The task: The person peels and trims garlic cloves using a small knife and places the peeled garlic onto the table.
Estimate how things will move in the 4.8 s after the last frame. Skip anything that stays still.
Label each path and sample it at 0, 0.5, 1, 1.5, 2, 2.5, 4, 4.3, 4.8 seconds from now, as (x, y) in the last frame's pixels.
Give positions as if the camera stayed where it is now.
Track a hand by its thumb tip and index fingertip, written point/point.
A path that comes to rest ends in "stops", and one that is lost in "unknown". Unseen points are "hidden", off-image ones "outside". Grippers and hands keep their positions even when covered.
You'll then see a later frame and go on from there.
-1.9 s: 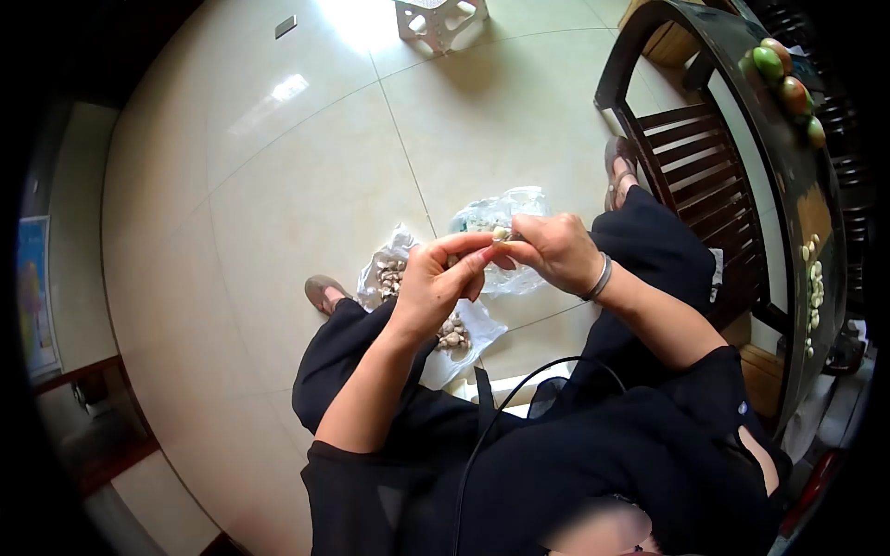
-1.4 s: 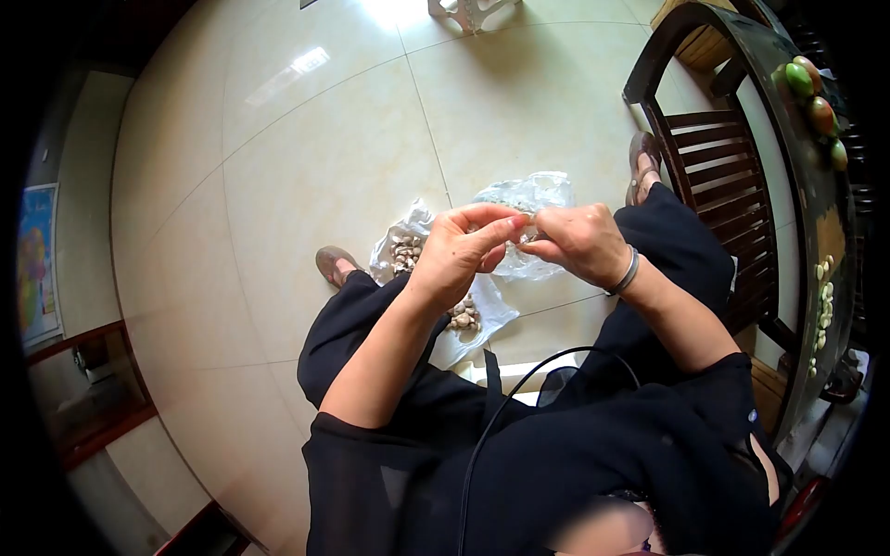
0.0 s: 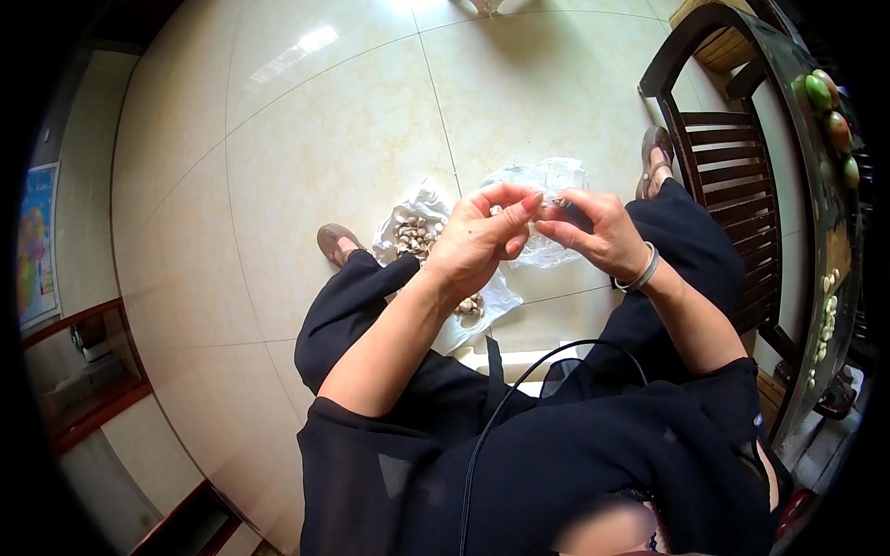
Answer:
small black knife: (563, 204) (563, 197) (577, 206) (581, 204) (587, 209) (585, 208) (584, 202) (587, 200) (601, 187)
garlic clove: (542, 206) (520, 190) (520, 191) (537, 209) (543, 208) (540, 205) (542, 206) (542, 204) (552, 190)
left hand: (528, 197)/(539, 201) (509, 185)/(519, 189) (509, 188)/(519, 194) (527, 203)/(527, 204) (529, 206)/(536, 207) (528, 195)/(544, 211) (534, 206)/(538, 211) (528, 201)/(533, 204) (512, 196)/(525, 196)
right hand: (545, 231)/(557, 221) (555, 209)/(551, 210) (548, 224)/(549, 210) (550, 215)/(542, 208) (557, 209)/(552, 209) (558, 208)/(552, 208) (559, 188)/(552, 191) (560, 188)/(547, 181) (561, 196)/(560, 183)

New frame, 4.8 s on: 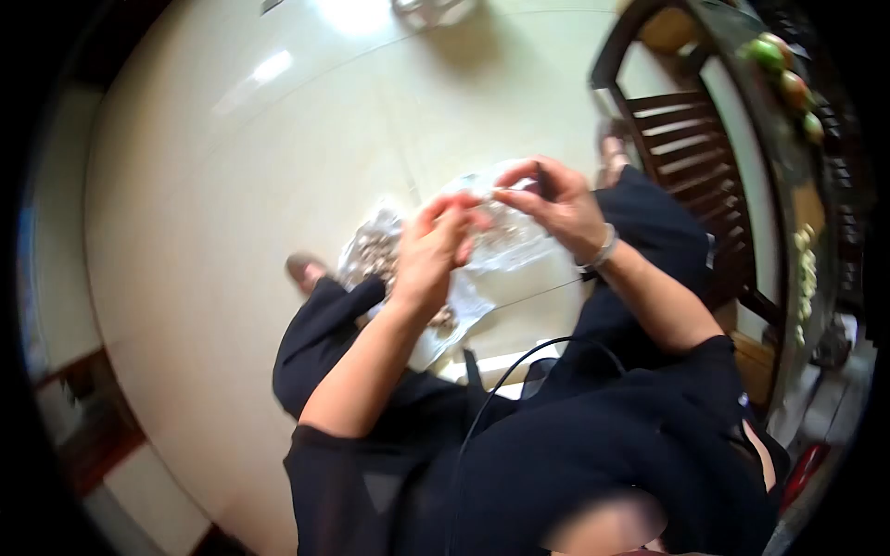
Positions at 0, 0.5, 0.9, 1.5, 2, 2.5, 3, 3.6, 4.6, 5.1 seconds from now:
small black knife: (544, 182) (804, 183) (809, 181) (522, 184) (501, 205) (509, 214) (511, 216) (506, 222) (498, 228) (502, 208)
garlic clove: hidden hidden hidden (484, 208) (482, 207) (491, 217) (492, 221) (490, 226) (482, 233) (485, 211)
left hand: (457, 204)/(471, 202) (471, 218)/(475, 208) (493, 214)/(508, 201) (479, 210)/(496, 212) (470, 201)/(479, 199) (480, 204)/(486, 209) (482, 209)/(489, 214) (484, 217)/(488, 220) (480, 223)/(483, 230) (471, 211)/(481, 215)
right hand: (504, 196)/(503, 184) (791, 177)/(793, 177) (792, 168)/(792, 170) (494, 210)/(491, 200) (490, 226)/(496, 210) (488, 236)/(511, 215) (489, 241)/(512, 220) (488, 248)/(514, 226) (479, 252)/(511, 226) (485, 221)/(514, 212)

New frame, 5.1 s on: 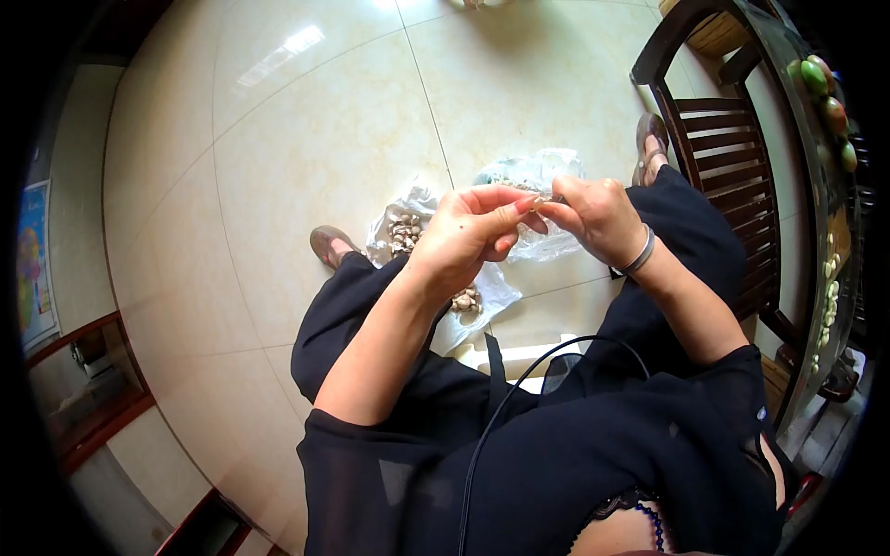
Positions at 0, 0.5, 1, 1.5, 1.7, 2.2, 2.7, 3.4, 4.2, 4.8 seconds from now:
small black knife: (555, 200) (557, 199) (561, 197) (580, 184) (583, 195) (588, 188) (551, 200) (539, 197) (539, 200) (545, 202)
garlic clove: (538, 202) (539, 201) (524, 180) (527, 194) (532, 203) (532, 198) (524, 198) (517, 187) stops
left hand: (525, 200)/(533, 205) (529, 190)/(542, 199) (510, 182)/(515, 169) (512, 192)/(509, 188) (527, 196)/(525, 195) (523, 202)/(525, 184) (515, 196)/(522, 182) (499, 184)/(511, 174) (506, 183)/(513, 175) (512, 184)/(516, 172)
right hand: (537, 213)/(566, 205) (536, 211)/(567, 200) (539, 214)/(565, 200) (546, 204)/(546, 191) (552, 193)/(547, 190) (550, 198)/(550, 189) (539, 214)/(542, 192) (544, 215)/(528, 182) (544, 217)/(530, 184) (542, 221)/(531, 189)

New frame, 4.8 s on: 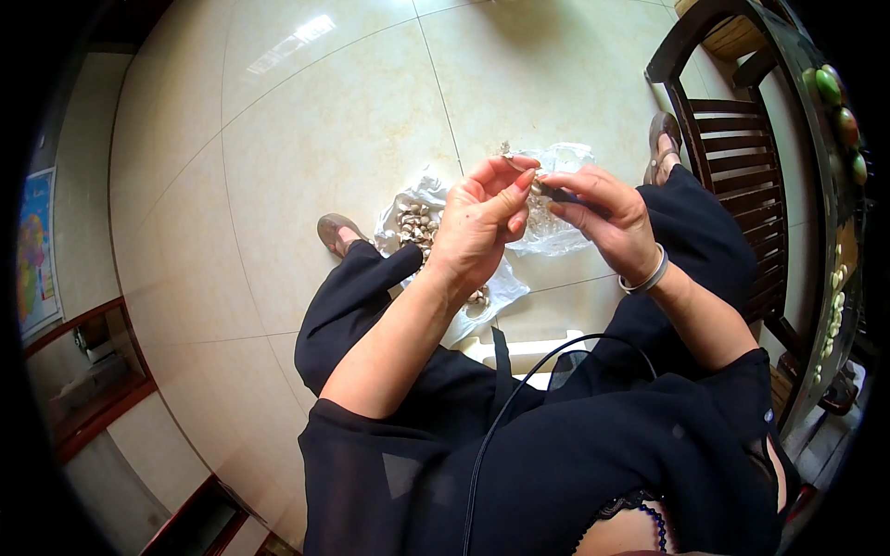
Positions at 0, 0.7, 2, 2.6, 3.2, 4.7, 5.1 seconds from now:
small black knife: (562, 196) (579, 185) (598, 195) (594, 184) (585, 195) (760, 154) (854, 264)
garlic clove: (538, 179) (546, 191) (560, 204) (538, 195) (550, 201) (715, 135) hidden
left hand: (529, 177)/(533, 164) (539, 192)/(521, 145) (560, 208)/(557, 198) (533, 184)/(548, 184) (555, 207)/(549, 202) (498, 175)/(513, 190) (521, 196)/(532, 197)
right hand: (558, 215)/(548, 182) (566, 197)/(549, 176) (571, 187)/(564, 194) (563, 198)/(572, 195) (555, 205)/(556, 197) (732, 134)/(722, 130) (844, 253)/(846, 253)

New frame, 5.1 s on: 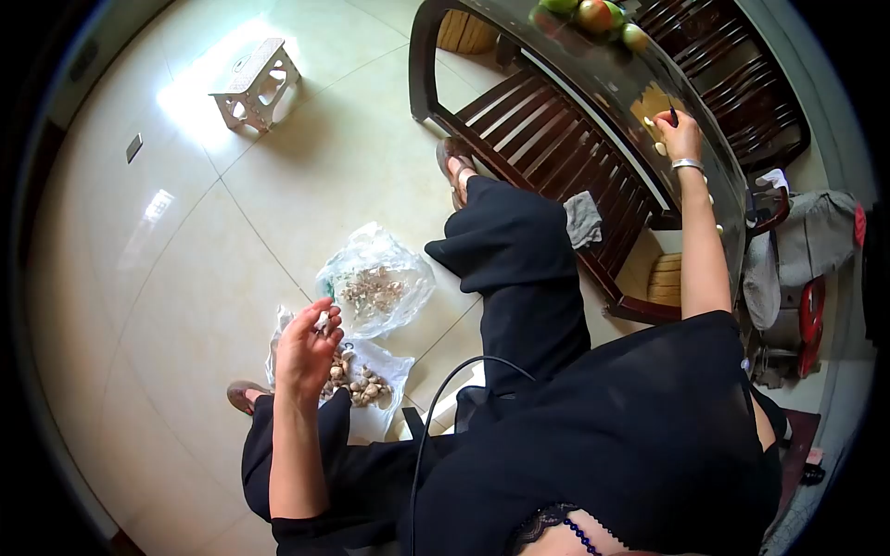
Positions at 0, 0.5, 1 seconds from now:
small black knife: (673, 115) (396, 223) (332, 274)
right hand: (656, 118)/(658, 116) (372, 236)/(386, 231) (318, 297)/(319, 292)

